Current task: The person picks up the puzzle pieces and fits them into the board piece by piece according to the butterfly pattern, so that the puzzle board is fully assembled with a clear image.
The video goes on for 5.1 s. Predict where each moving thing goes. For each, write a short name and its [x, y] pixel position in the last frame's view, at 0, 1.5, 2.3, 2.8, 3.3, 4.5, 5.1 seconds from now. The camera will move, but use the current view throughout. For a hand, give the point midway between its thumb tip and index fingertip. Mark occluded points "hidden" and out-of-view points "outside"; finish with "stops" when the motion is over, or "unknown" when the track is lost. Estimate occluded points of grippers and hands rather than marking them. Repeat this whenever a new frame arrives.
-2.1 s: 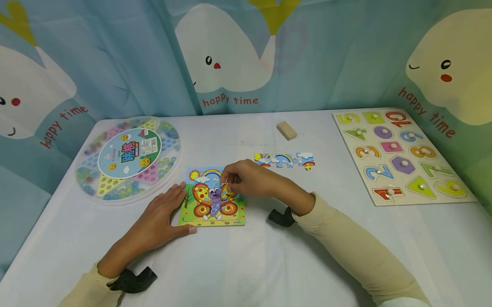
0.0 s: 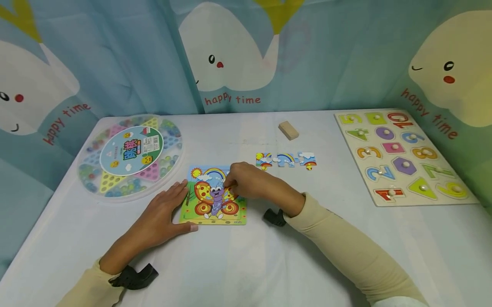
sun puzzle piece: [264, 159] hidden [263, 159] [263, 159] [262, 161] [261, 158] [249, 152]
right hand: [236, 190] [261, 161] [270, 156] [270, 157] [270, 161] [270, 151] [260, 143]

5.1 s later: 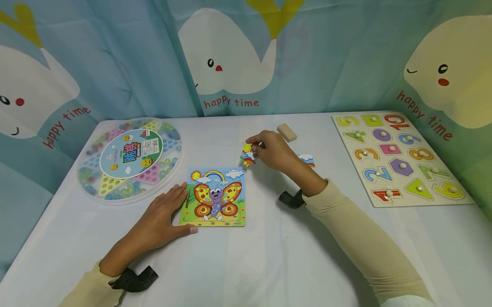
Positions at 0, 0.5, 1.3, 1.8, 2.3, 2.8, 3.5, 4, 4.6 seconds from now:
sun puzzle piece: [248, 154] [235, 157] [214, 165] [200, 173] [196, 177] stops
right hand: [259, 146] [245, 148] [224, 157] [210, 164] [205, 168] [204, 172] [206, 176] stops

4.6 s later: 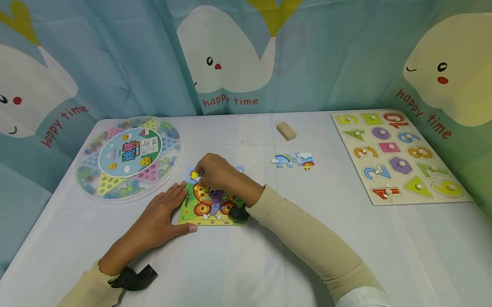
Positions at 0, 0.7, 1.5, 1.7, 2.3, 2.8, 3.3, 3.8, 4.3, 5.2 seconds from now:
right hand: [206, 177] [206, 177] [212, 168] [219, 165] [239, 159] [252, 160] [269, 156] [283, 150] [293, 151] [292, 157]

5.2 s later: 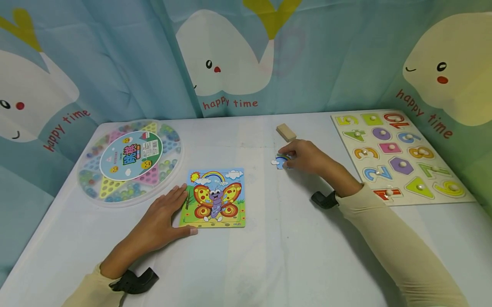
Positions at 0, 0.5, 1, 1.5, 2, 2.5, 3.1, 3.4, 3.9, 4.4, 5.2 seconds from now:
rainbow puzzle piece: [281, 162] [280, 162] [282, 161] [281, 159] [276, 158] [267, 159] [251, 159] [242, 163] [230, 166] [219, 171] [212, 178]
right hand: [292, 159] [292, 159] [293, 156] [292, 154] [287, 151] [279, 152] [261, 153] [252, 156] [239, 160] [228, 164] [219, 173]

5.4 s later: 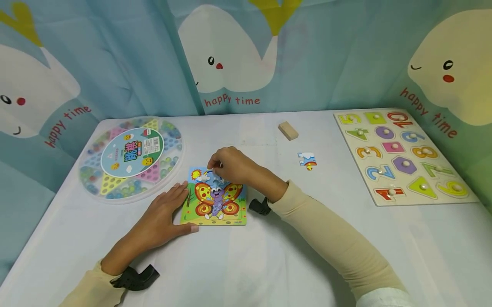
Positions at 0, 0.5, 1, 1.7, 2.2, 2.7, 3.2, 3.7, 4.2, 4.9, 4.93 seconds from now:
right hand: [220, 171] [220, 172] [223, 175] [222, 177] [226, 175] [241, 164] [260, 158] [273, 159] [293, 150] [311, 153] [312, 154]

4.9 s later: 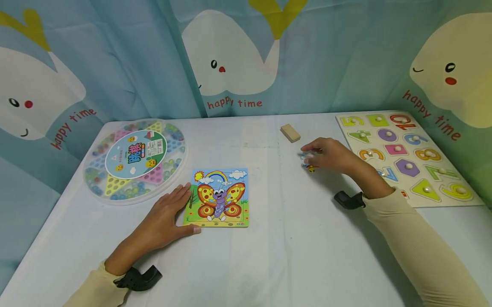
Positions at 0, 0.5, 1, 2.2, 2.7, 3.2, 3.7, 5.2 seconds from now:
cloud and wing-tip puzzle piece: [309, 162] [309, 161] [311, 163] [305, 163] [292, 162] [282, 164] [267, 166] [238, 176]
right hand: [314, 156] [314, 159] [318, 160] [314, 155] [303, 154] [292, 156] [277, 158] [243, 172]

